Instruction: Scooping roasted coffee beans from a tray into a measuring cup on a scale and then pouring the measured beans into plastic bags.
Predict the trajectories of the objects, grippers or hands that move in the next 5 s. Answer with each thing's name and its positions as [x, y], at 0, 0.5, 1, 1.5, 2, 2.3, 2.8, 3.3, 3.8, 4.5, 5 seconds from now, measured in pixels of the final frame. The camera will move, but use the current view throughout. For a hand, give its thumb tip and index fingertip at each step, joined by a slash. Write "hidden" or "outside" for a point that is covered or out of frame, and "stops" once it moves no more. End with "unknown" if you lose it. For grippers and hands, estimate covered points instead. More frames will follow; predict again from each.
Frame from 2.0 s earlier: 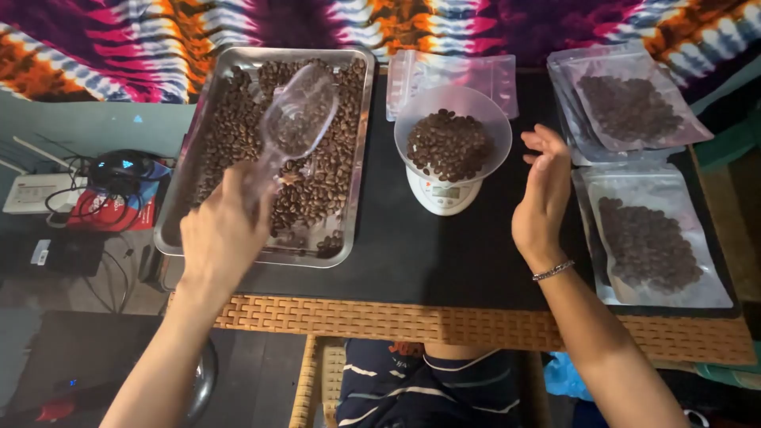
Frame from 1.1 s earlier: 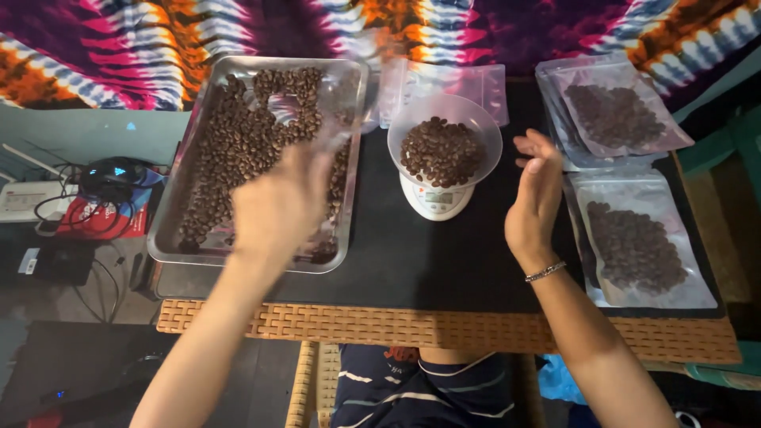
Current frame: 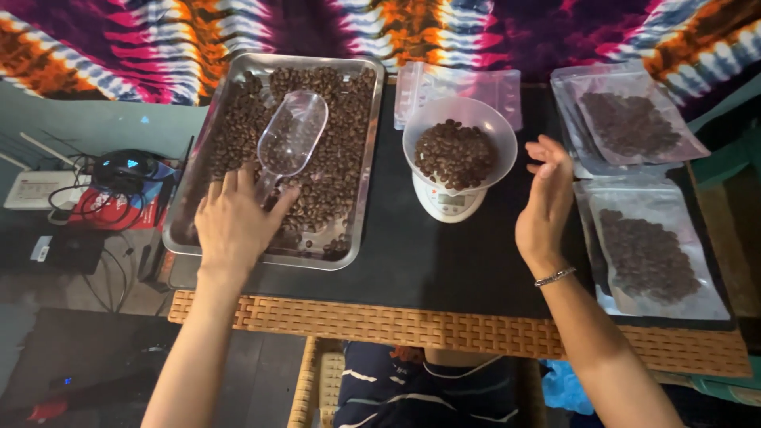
clear and silver zip pouch: [460, 86] [460, 86] [460, 86] [460, 86] [460, 86] [460, 86] [460, 86] [460, 86] [460, 86] [459, 89] [484, 85]
left hand: [297, 196]/[248, 170] [375, 151]/[371, 137] [393, 156]/[391, 142] [406, 192]/[398, 158] [403, 195]/[402, 163] [341, 180]/[350, 151] [337, 179]/[346, 163] [337, 176]/[345, 165] [338, 175]/[349, 164] [361, 166]/[354, 154] [366, 164]/[362, 158]
right hand: [554, 166]/[543, 141] [495, 178]/[474, 147] [480, 160]/[453, 171] [593, 139]/[540, 125] [597, 143]/[540, 128] [594, 142]/[540, 127] [586, 140]/[534, 127] [588, 139]/[534, 127] [587, 140]/[534, 128] [499, 117]/[515, 115] [540, 101]/[532, 106]

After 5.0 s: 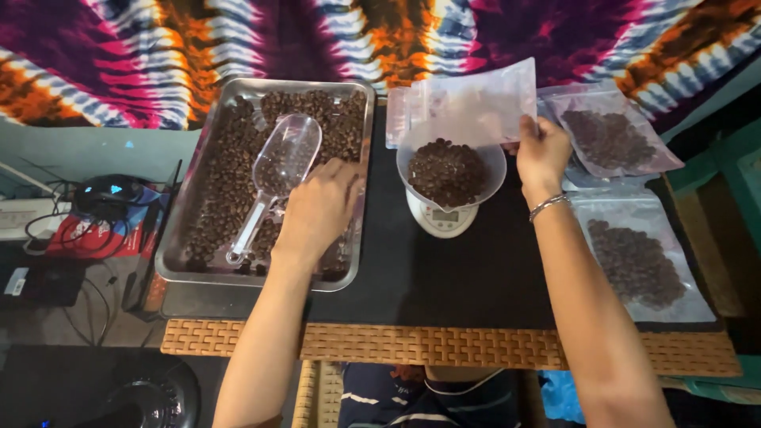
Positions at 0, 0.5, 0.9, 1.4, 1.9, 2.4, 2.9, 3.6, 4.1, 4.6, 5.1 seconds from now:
clear and silver zip pouch: [473, 105] [527, 67] [448, 151] [428, 270] [440, 290] [440, 301] [448, 300] [457, 311] [447, 304] [453, 302] [442, 303]
left hand: [365, 183]/[360, 178] [382, 170]/[382, 155] [387, 166]/[390, 157] [433, 222]/[432, 214] [463, 244]/[454, 244] [469, 252]/[461, 244] [464, 247]/[457, 243] [461, 245]/[469, 255] [446, 227]/[472, 247] [447, 224]/[485, 238] [420, 210]/[481, 240]
right hand: [526, 118]/[518, 123] [585, 103]/[572, 104] [507, 185]/[504, 164] [473, 232]/[471, 205] [464, 236]/[463, 219] [463, 245]/[465, 233] [463, 240]/[464, 234] [472, 240]/[467, 256] [466, 240]/[475, 245] [453, 253]/[458, 254] [438, 247]/[459, 272]

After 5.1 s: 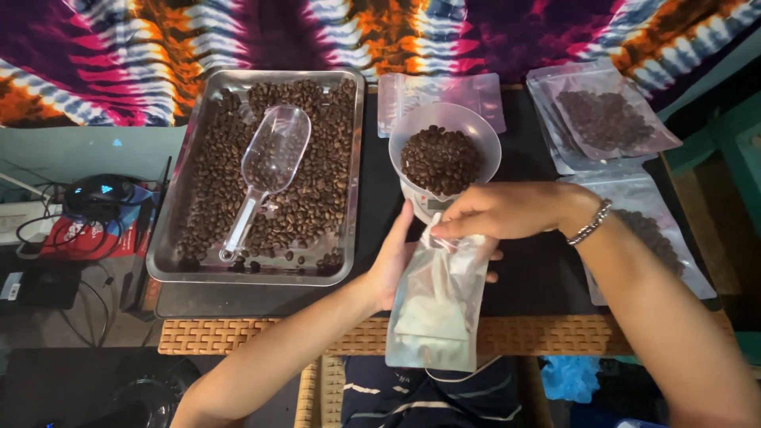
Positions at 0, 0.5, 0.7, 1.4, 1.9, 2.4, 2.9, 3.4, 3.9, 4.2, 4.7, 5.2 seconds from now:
translucent plastic measuring bowl: [445, 150] [445, 150] [445, 150] [443, 149] [457, 142] [463, 140] [467, 141] [470, 147] stops
clear and silver zip pouch: [440, 295] [441, 296] [441, 292] [444, 283] stops
left hand: [414, 202]/[478, 230] [466, 251]/[478, 247] [471, 251]/[481, 250] [464, 230]/[473, 236] [456, 229]/[465, 236] stops
right hand: [434, 240]/[456, 264] [429, 205]/[452, 234] [437, 165]/[454, 164] [484, 153]/[476, 153] [510, 151]/[499, 132] [524, 151]/[513, 123] [527, 149]/[520, 120] [534, 152]/[530, 121] [537, 153]/[534, 126] [541, 154]/[540, 127] [539, 158]/[542, 131] [537, 160]/[539, 134]

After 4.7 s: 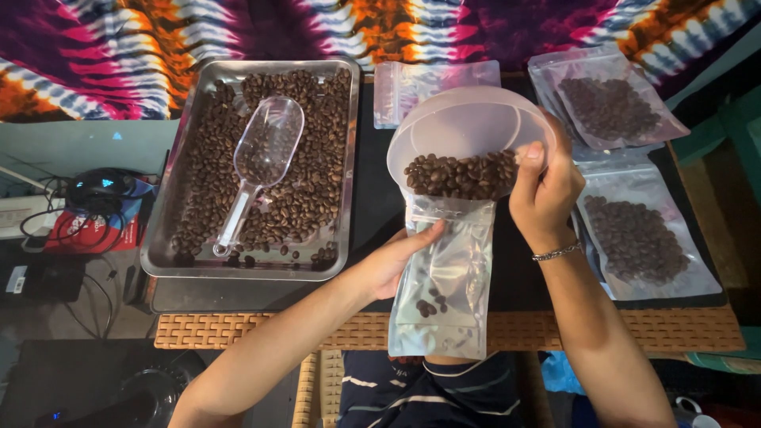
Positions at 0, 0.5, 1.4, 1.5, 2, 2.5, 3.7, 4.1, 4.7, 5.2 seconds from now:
translucent plastic measuring bowl: [471, 144] [465, 144] [481, 146] [482, 145] [478, 153] [469, 159] [428, 139] [433, 137] [422, 130] [422, 130]
clear and silver zip pouch: [442, 278] [443, 278] [442, 276] [441, 276] [442, 278] [444, 274] [445, 272] [443, 269] [437, 260] [434, 241]
left hand: [451, 224]/[460, 225] [451, 223]/[459, 228] [451, 222]/[458, 228] [452, 222]/[459, 228] [452, 224]/[459, 231] [450, 224]/[457, 225] [442, 223]/[455, 231] [427, 211]/[450, 225] [411, 193]/[449, 208] [414, 182]/[438, 191]
right hand: [537, 150]/[540, 121] [535, 152]/[538, 124] [547, 153]/[551, 124] [550, 152]/[552, 121] [553, 160]/[550, 130] [554, 168]/[556, 136] [484, 137]/[471, 127] [484, 140]/[473, 134] [508, 118]/[514, 118] [457, 180]/[462, 184]

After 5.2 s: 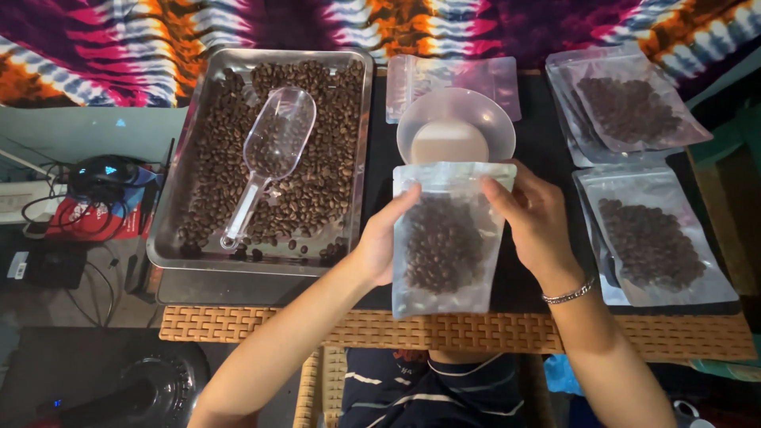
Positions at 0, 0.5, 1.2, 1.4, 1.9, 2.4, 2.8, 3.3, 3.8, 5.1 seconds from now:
clear and silver zip pouch: [448, 239] [448, 216] [450, 207] [448, 209] [453, 215] [451, 205] [445, 192] [452, 187] [458, 190] [461, 221]
left hand: [432, 178]/[453, 188] [439, 185]/[439, 190] [444, 198]/[441, 201] [449, 198]/[442, 200] [438, 192]/[435, 212] [443, 190]/[439, 192] [442, 199]/[433, 183] [456, 218]/[441, 185] [450, 204]/[444, 192] [434, 191]/[438, 196]
right hand: [474, 177]/[478, 182] [449, 202]/[463, 183] [452, 199]/[467, 193] [450, 199]/[462, 191] [446, 194]/[459, 189] [457, 185]/[469, 175] [447, 209]/[458, 187] [447, 217]/[465, 186] [467, 175]/[472, 173] [481, 171]/[476, 180]

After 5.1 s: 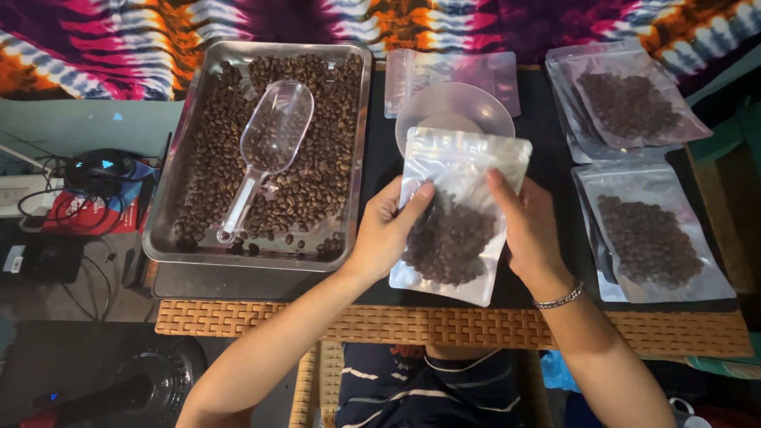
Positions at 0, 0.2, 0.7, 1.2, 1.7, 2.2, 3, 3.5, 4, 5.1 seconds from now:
clear and silver zip pouch: [458, 215] [457, 213] [448, 238] [450, 244] [446, 238] [443, 230] stops
left hand: [430, 185]/[435, 190] [434, 186]/[433, 187] [449, 185]/[445, 192] [460, 186]/[449, 199] [436, 187]/[425, 214] [415, 177]/[415, 199] [403, 169]/[410, 183] [451, 173]/[439, 182] [458, 175]/[443, 189] [421, 172]/[424, 190]
right hand: [477, 165]/[473, 174] [474, 170]/[474, 177] [451, 183]/[461, 192] [440, 191]/[456, 187] [441, 181]/[456, 184] [465, 164]/[474, 190] [458, 169]/[463, 181] [435, 183]/[449, 183] [437, 178]/[452, 183] [470, 168]/[470, 172]

